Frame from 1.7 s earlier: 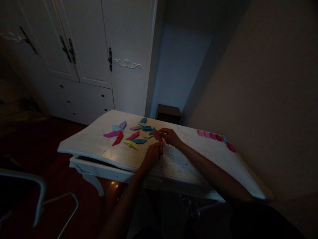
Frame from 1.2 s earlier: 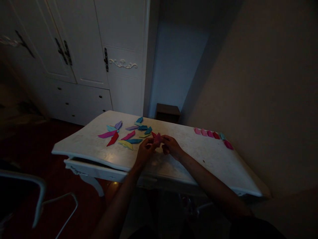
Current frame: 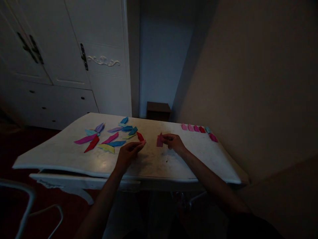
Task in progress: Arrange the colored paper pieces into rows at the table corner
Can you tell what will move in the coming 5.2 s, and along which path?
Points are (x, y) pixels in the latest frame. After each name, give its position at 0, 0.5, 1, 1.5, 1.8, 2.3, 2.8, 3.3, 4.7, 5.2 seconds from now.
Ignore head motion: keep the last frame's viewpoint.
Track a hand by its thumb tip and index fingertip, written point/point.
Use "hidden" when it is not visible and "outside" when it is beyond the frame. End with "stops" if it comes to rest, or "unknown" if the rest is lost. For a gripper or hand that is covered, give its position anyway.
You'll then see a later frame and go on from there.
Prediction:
short pink folded paper: (160, 141) (198, 140) (202, 137) (205, 135) stops
short purple folded paper: (100, 127) (100, 127) (100, 127) (100, 127) (100, 127) (100, 127) (100, 127) (100, 127) (141, 130) (188, 135)
left hand: (144, 146)/(143, 145) (146, 149)/(145, 149) (175, 153)/(177, 154) (178, 155)/(180, 157) (178, 156)/(180, 157) (162, 153)/(165, 154) (97, 147)/(101, 146) (85, 136)/(86, 134) (143, 133)/(142, 125) (190, 140)/(187, 131)
right hand: (161, 140)/(160, 138) (199, 137)/(197, 138) unknown

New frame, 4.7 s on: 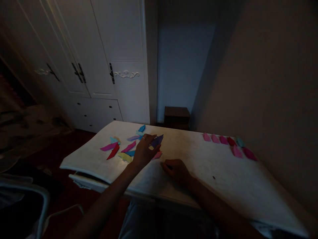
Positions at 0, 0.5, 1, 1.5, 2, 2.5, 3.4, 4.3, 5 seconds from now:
short purple folded paper: (157, 141) (213, 149) (225, 146) (226, 148) (228, 147) (231, 148) (231, 148) (232, 148) (230, 151)
left hand: (158, 145)/(158, 136) (215, 156)/(211, 144) (227, 149)/(222, 144) (228, 152)/(226, 145) (229, 152)/(228, 153) (232, 152)/(230, 153) (228, 152)/(228, 150) (229, 159)/(233, 157) (205, 162)/(210, 162)
right hand: (162, 164)/(167, 172) (222, 161)/(226, 173) (236, 164)/(238, 176) (236, 162)/(236, 174) (235, 161)/(237, 174) (234, 160)/(236, 173) (234, 160)/(236, 152) (238, 157)/(237, 149) (232, 158)/(226, 155)

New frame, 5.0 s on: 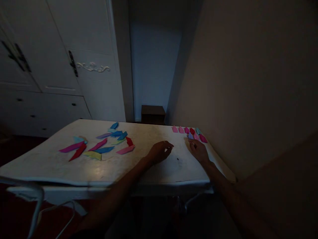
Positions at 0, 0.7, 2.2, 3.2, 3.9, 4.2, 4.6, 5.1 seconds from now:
short blue folded paper: (116, 134) (116, 134) (113, 143) (114, 145) (120, 146) (139, 142) (167, 134) (182, 137)
left hand: (170, 148)/(174, 147) (114, 152)/(118, 151) (108, 148)/(110, 143) (110, 148)/(112, 149) (113, 148)/(116, 153) (126, 148)/(128, 151) (154, 146)/(156, 150) (162, 157)/(164, 159)
right hand: (190, 143)/(187, 141) (125, 136)/(122, 133) (109, 144)/(112, 144) (110, 151)/(114, 147) (121, 148)/(125, 148) (139, 142)/(143, 143) (169, 134)/(170, 136) (186, 135)/(185, 135)

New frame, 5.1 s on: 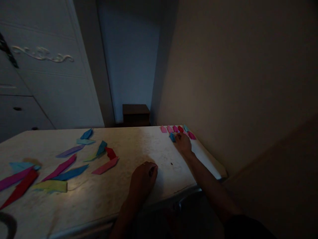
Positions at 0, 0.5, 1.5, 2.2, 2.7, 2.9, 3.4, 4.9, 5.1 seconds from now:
light turquoise folded paper: (21, 167) (21, 167) (21, 167) (21, 167) (25, 164) (26, 163) (30, 160) (164, 140) (165, 140)
left hand: (155, 168)/(157, 169) (155, 168)/(157, 169) (154, 171)/(156, 172) (45, 180)/(47, 173) (19, 169)/(13, 165) (19, 169)/(17, 162) (40, 164)/(33, 158) (162, 135)/(162, 136) (164, 136)/(163, 135)
right hand: (176, 135)/(175, 136) (167, 141)/(168, 138) (152, 153)/(158, 160) (149, 161)/(156, 166) (149, 161)/(156, 166) (149, 162)/(157, 166) (149, 162)/(157, 166) (150, 157)/(156, 162) (151, 156)/(157, 162)

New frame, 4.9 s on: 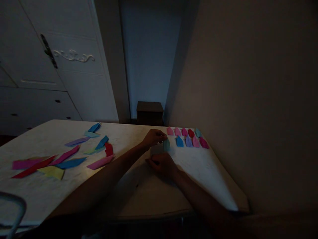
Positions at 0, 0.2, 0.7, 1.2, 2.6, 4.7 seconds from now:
short blue folded paper: (94, 127) (94, 127) (94, 127) (94, 127) (94, 127) (101, 130)
left hand: (166, 138)/(166, 138) (169, 138)/(169, 137) (170, 138)/(169, 134) (173, 145)/(172, 139) (136, 158)/(138, 159) (138, 163)/(144, 160)
right hand: (147, 161)/(153, 168) (147, 160)/(154, 168) (148, 160)/(155, 167) (147, 160)/(156, 167) (148, 161)/(159, 168) (99, 126)/(103, 127)

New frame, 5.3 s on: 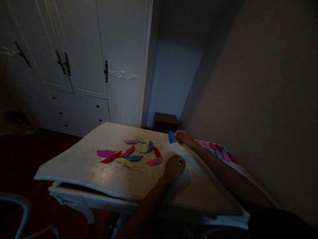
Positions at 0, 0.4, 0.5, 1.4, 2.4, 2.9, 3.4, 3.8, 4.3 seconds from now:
long pink folded paper: (155, 161) (155, 161) (155, 161) (155, 161) (155, 161) (155, 161) (159, 162) (158, 163) (172, 169)
short blue folded paper: (172, 137) (192, 149) (192, 150) (196, 147) stops
left hand: (183, 162)/(186, 164) (182, 160)/(184, 161) (182, 159)/(184, 161) (185, 165)/(186, 167) (182, 161)/(183, 161) (151, 162)/(152, 161) (155, 167)/(155, 170) (154, 168)/(154, 165) (167, 175)/(167, 171)
right hand: (174, 135)/(174, 136) (194, 147)/(193, 148) (194, 148)/(194, 150) (190, 153)/(191, 149) (191, 154)/(198, 162) (189, 159)/(198, 166) (186, 169)/(193, 179) (185, 169)/(192, 179) (188, 175)/(193, 184)

